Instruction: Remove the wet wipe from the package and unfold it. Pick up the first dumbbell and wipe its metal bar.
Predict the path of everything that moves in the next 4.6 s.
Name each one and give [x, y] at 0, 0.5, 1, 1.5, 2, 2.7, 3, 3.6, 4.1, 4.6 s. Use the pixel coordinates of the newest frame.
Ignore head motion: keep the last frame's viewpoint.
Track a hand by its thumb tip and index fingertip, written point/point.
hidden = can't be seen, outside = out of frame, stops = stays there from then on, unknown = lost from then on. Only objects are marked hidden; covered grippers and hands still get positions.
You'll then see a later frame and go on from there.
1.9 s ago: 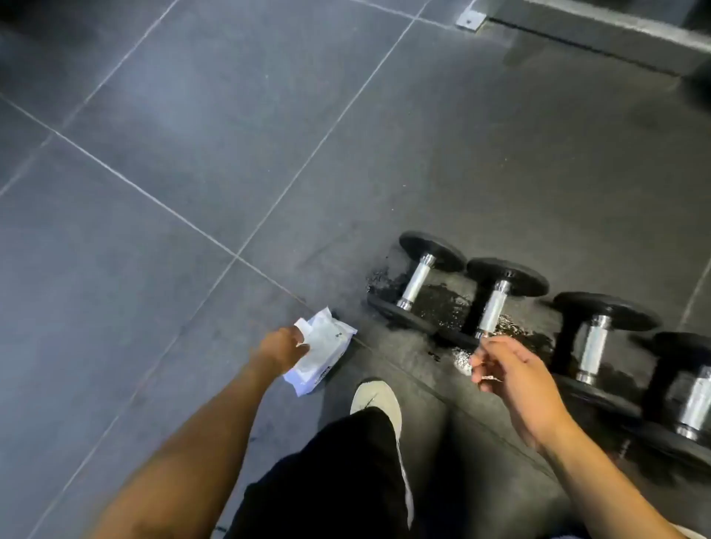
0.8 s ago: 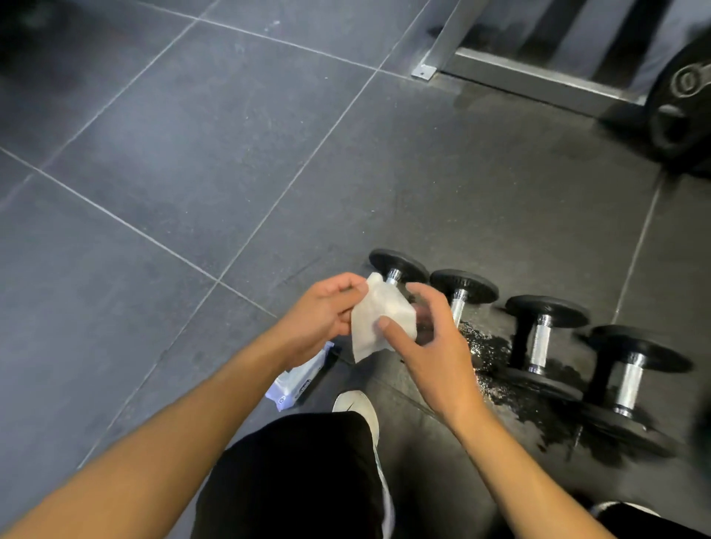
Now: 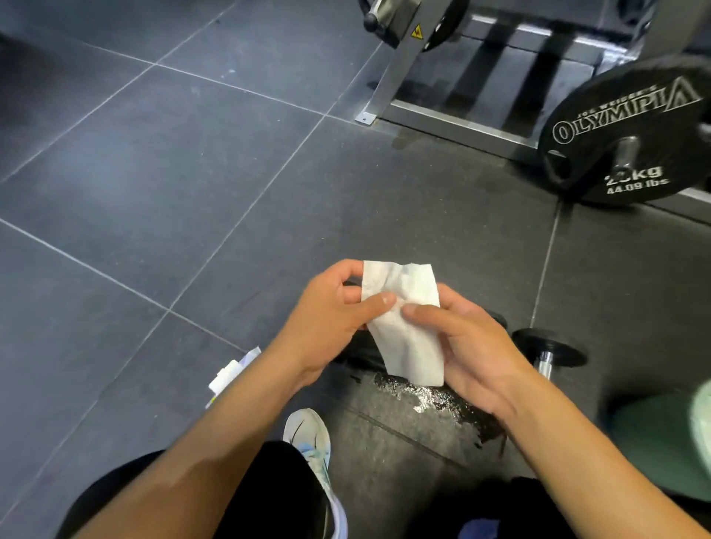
white wet wipe: [404, 320] [430, 301] [432, 285] [414, 282] [436, 305] [451, 304] [456, 301] [465, 227] [413, 331] [473, 394]
black dumbbell with chrome bar: [328, 304] [328, 304] [328, 304] [328, 304] [328, 304] [333, 313] [332, 312] [365, 327] [448, 317] [503, 382]
left hand: [391, 299]/[385, 279] [418, 285]/[412, 296] [392, 272]/[406, 278] [358, 255]/[376, 263] [356, 296]/[360, 319] [329, 335]/[325, 341] [329, 339]/[324, 339] [340, 345]/[330, 347] [410, 331]/[406, 319] [464, 340]/[483, 276]
right hand: [407, 313]/[395, 289] [425, 300]/[414, 288] [438, 297]/[436, 281] [459, 261]/[441, 263] [467, 257]/[467, 284] [465, 268]/[459, 289] [466, 267]/[459, 290] [460, 259]/[463, 263] [446, 350]/[418, 318] [440, 346]/[436, 352]

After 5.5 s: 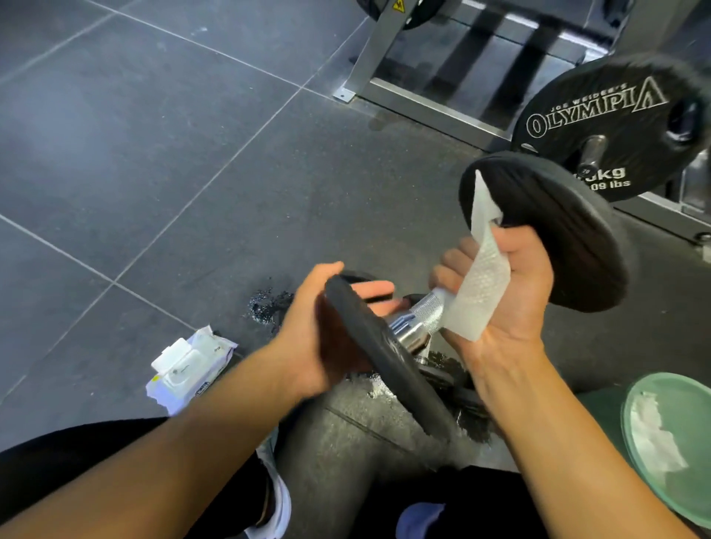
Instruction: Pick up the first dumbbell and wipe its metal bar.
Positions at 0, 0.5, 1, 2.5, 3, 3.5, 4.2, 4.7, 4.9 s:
white wet wipe: [480, 278] [455, 256] [403, 270] [384, 250] [400, 248] [397, 236] [421, 230] [442, 228] [441, 233]
black dumbbell with chrome bar: [461, 295] [460, 275] [436, 275] [414, 261] [419, 257] [421, 248] [429, 244] [447, 244] [447, 247]
left hand: [350, 267]/[393, 298] [398, 281]/[385, 301] [343, 230]/[345, 261] [316, 247]/[318, 255] [316, 205]/[344, 260] [310, 225]/[318, 245] [349, 243]/[383, 253] [399, 247]/[381, 279] [345, 210]/[336, 233]
right hand: [483, 233]/[500, 258] [465, 226]/[462, 230] [401, 252]/[381, 239] [410, 255]/[371, 227] [431, 240]/[397, 215] [432, 238]/[386, 211] [452, 234]/[416, 212] [485, 216]/[462, 207] [489, 217]/[452, 205]

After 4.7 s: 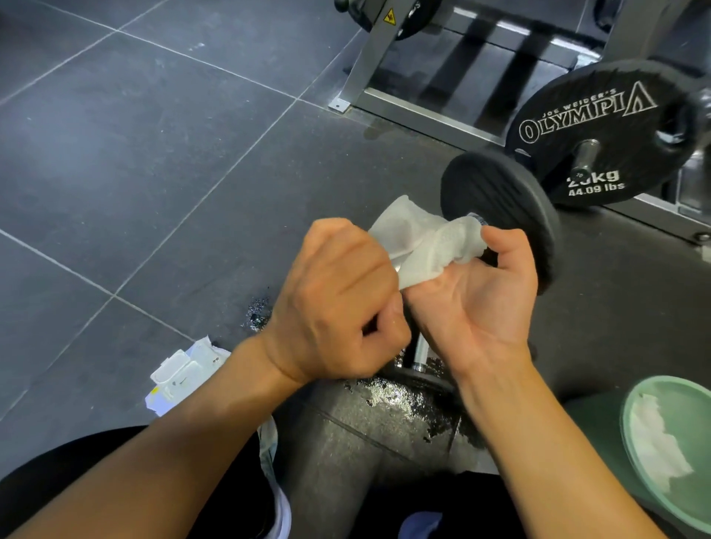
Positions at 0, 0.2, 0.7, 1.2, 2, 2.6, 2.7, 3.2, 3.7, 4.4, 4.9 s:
white wet wipe: [424, 239] [425, 244] [433, 241] [434, 241] [426, 252] [421, 261] [423, 261] [423, 258] [421, 258] [425, 256] [427, 251]
black dumbbell with chrome bar: [428, 256] [430, 258] [426, 262] [419, 263] [422, 270] [429, 278] [433, 273] [437, 266] [439, 265] [436, 264] [434, 264]
left hand: [379, 261]/[364, 292] [329, 224]/[319, 247] [330, 221]/[328, 256] [335, 254]/[319, 266] [334, 226]/[318, 252] [372, 247]/[380, 264] [322, 199]/[346, 217] [381, 268]/[377, 228] [404, 288]/[378, 237] [362, 222]/[397, 266] [337, 216]/[379, 260]
right hand: [466, 226]/[443, 218] [469, 227]/[435, 216] [471, 232]/[478, 249] [464, 241]/[428, 202] [446, 244]/[464, 253] [441, 253]/[447, 255] [445, 253]/[456, 260] [443, 249]/[449, 251] [444, 253]/[421, 228] [448, 262]/[431, 233] [441, 259]/[409, 222]

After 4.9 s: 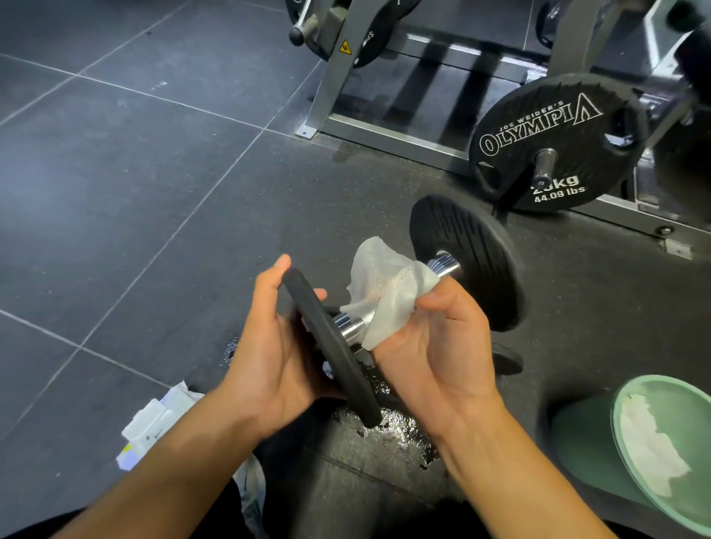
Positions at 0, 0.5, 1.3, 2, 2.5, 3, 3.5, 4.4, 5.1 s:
white wet wipe: [387, 287] [385, 282] [380, 276] [373, 282] [373, 280] [370, 286] [368, 286] [365, 284] [384, 281]
black dumbbell with chrome bar: [397, 298] [396, 290] [400, 281] [394, 291] [394, 287] [391, 293] [390, 293] [379, 298] [394, 294]
left hand: [293, 257]/[344, 295] [283, 244]/[346, 297] [332, 270]/[329, 249] [248, 216]/[285, 223] [322, 279]/[308, 246] [316, 271]/[306, 269] [303, 256]/[297, 272] [268, 246]/[313, 283] [299, 258]/[341, 297]
right hand: [401, 295]/[366, 258] [406, 285]/[383, 260] [396, 281]/[358, 233] [392, 293]/[360, 243] [388, 289]/[352, 241] [378, 294]/[357, 238] [379, 294]/[353, 242] [376, 287]/[346, 247] [410, 275]/[375, 242]

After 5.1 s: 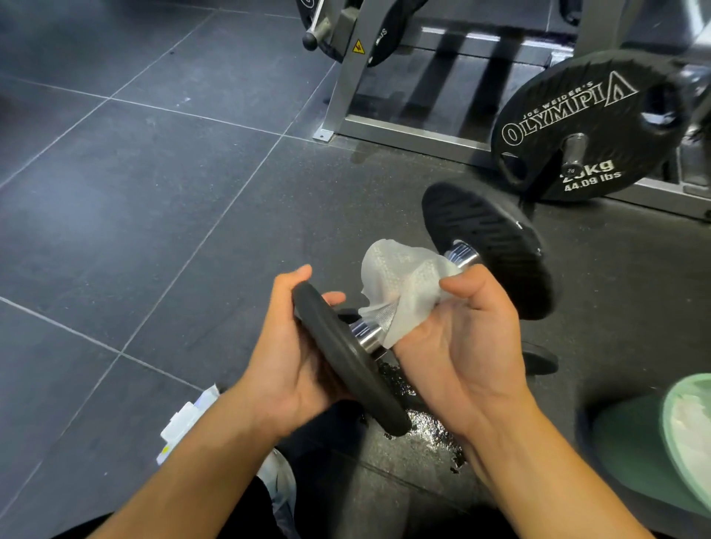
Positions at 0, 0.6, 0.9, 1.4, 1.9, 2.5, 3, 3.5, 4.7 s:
white wet wipe: [402, 284] [415, 290] [435, 286] [417, 291] [431, 278] [418, 278] [430, 300] [469, 303] [434, 300]
black dumbbell with chrome bar: [413, 297] [426, 299] [443, 292] [428, 300] [411, 294] [404, 304] [415, 320] [460, 306] [442, 291]
left hand: [316, 264]/[360, 301] [333, 275]/[370, 298] [281, 254]/[281, 264] [356, 327]/[396, 338] [362, 354]/[368, 333] [362, 362]/[363, 344] [377, 384]/[376, 365] [406, 362]/[362, 264] [383, 337]/[385, 323]
right hand: [429, 278]/[391, 244] [442, 279]/[414, 264] [461, 262]/[473, 283] [437, 305]/[396, 267] [431, 289]/[427, 266] [436, 264]/[427, 263] [434, 261]/[438, 263] [479, 250]/[494, 273] [422, 266]/[432, 265]

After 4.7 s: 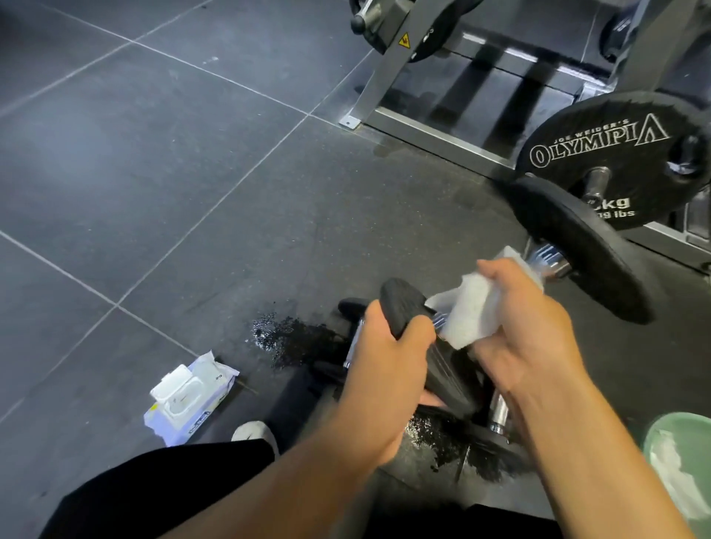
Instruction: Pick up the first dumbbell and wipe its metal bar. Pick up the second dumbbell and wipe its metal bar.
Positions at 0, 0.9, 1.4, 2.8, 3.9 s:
white wet wipe: [475, 302] [435, 310] [443, 312] [498, 317] [419, 331]
black dumbbell with chrome bar: [494, 295] [299, 316] [278, 313] [291, 323] [291, 323]
black dumbbell with chrome bar: [355, 345] [355, 345] [355, 345] [363, 339] [504, 368]
left hand: [422, 330]/[424, 317] [279, 348]/[281, 349] [260, 336]/[258, 340] [365, 378]/[360, 376] [432, 380]/[441, 370]
right hand: [470, 268]/[480, 269] [444, 303]/[430, 318] [443, 296]/[432, 292] [498, 305]/[481, 288] [430, 398]/[422, 343]

